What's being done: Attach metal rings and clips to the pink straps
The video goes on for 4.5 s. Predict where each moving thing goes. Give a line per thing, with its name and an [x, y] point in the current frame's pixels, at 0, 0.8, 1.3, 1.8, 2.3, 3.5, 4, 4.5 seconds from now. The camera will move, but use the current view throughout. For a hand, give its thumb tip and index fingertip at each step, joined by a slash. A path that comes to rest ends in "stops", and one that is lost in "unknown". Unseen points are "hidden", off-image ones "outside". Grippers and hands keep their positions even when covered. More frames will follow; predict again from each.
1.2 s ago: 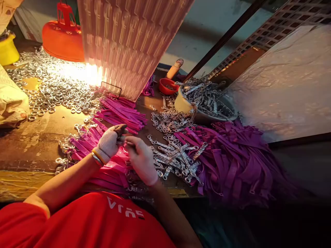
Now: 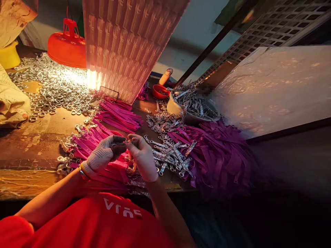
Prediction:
pink strap: hidden hidden hidden [120, 118] [106, 126] [109, 132] [104, 132] [111, 132]
silver metal clip: [137, 137] [147, 132] [132, 140] [138, 135] [137, 136] [137, 138] [136, 138] hidden
metal ring: [126, 141] [145, 129] [125, 145] [134, 133] [123, 135] [124, 145] [124, 143] hidden
left hand: [128, 144]/[125, 141] [122, 135]/[123, 135] [105, 135]/[106, 138] [134, 131]/[135, 130] [126, 134]/[118, 139] [125, 147]/[122, 151] [122, 147]/[124, 151] unknown

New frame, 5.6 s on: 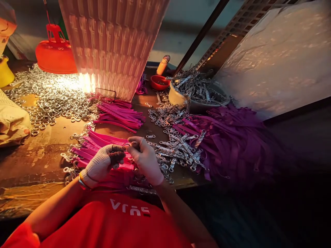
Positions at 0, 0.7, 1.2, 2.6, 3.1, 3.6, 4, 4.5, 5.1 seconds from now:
pink strap: hidden hidden [116, 119] [112, 140] [111, 146] hidden hidden hidden hidden
silver metal clip: [130, 145] [139, 140] [142, 139] [138, 144] [149, 152] hidden hidden hidden hidden
silver metal clip: hidden hidden hidden hidden hidden [181, 143] [147, 152] [137, 146] [127, 148]
metal ring: [126, 146] [127, 145] [138, 139] [121, 154] [141, 156] hidden hidden hidden hidden
metal ring: hidden hidden hidden hidden hidden hidden hidden [109, 153] [117, 153]
left hand: [125, 152]/[125, 151] [127, 144]/[123, 147] [133, 133]/[131, 133] [123, 160]/[124, 164] unknown
right hand: [127, 147]/[127, 141] [127, 148]/[129, 155] [144, 141]/[138, 136] [121, 160]/[125, 157] [141, 157]/[146, 156] [182, 138]/[180, 139] [143, 155]/[142, 145] [134, 153]/[130, 147] [124, 158]/[114, 151]

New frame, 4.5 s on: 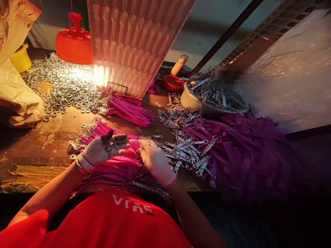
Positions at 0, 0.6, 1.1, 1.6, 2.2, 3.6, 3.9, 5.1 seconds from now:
pink strap: hidden hidden hidden hidden [116, 119] [111, 142] [114, 144] hidden
silver metal clip: [144, 142] [135, 142] [141, 146] [144, 142] [144, 132] [151, 148] hidden hidden
silver metal clip: hidden hidden hidden hidden hidden hidden [173, 144] [140, 139]
metal ring: [117, 145] [124, 145] [134, 148] [139, 144] [137, 131] [142, 149] hidden hidden
left hand: [117, 135]/[125, 137] [130, 147]/[135, 148] [136, 150]/[137, 145] unknown
right hand: [140, 148]/[137, 142] [130, 151]/[122, 143] [131, 152]/[136, 159] [141, 145]/[139, 151] [141, 134]/[136, 129] [142, 149]/[147, 148] [176, 148]/[172, 145] [127, 147]/[124, 138]

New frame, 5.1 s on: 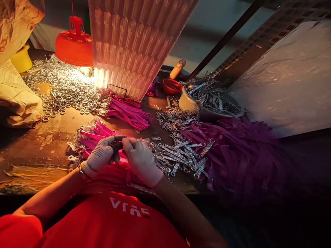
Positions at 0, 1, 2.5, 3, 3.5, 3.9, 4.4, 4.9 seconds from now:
pink strap: hidden hidden [126, 127] [120, 129] [120, 142] hidden hidden hidden
silver metal clip: [139, 141] [145, 138] [146, 137] [145, 138] [154, 154] hidden hidden hidden
silver metal clip: hidden hidden hidden hidden hidden [173, 147] [142, 139] [143, 140]
metal ring: [122, 141] [138, 142] [130, 142] [127, 150] [147, 154] hidden hidden hidden
metal ring: hidden hidden hidden hidden hidden [119, 141] [125, 143] [130, 150]
left hand: [120, 149]/[127, 140] [135, 141]/[134, 143] [133, 147]/[128, 152] [124, 153]/[125, 156] [96, 135]/[102, 128] [118, 130]/[124, 134] [127, 143]/[127, 148] [133, 154]/[129, 151]
right hand: [126, 149]/[123, 140] [138, 144]/[137, 146] [135, 145]/[131, 140] [127, 156]/[132, 154] [147, 153]/[151, 154] [175, 146]/[174, 147] [130, 149]/[122, 142] [129, 155]/[133, 157]

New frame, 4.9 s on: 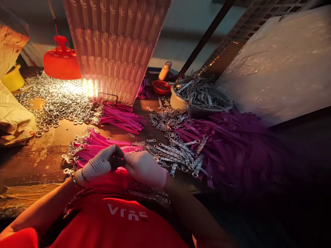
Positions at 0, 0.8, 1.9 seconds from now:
pink strap: hidden [121, 121] [109, 143]
silver metal clip: [136, 146] [147, 142] [137, 147]
metal ring: [123, 158] [145, 144] [126, 153]
left hand: [125, 162]/[122, 160] [136, 134]/[138, 132] [124, 157]/[123, 160]
right hand: [123, 163]/[127, 164] [149, 145]/[143, 144] [123, 162]/[125, 148]

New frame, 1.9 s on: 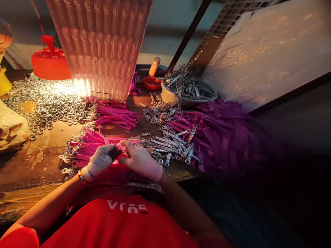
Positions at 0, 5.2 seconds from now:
pink strap: [104, 140] [106, 133]
silver metal clip: [132, 141] [139, 133]
right hand: [120, 156]/[121, 143] [114, 144]/[119, 143]

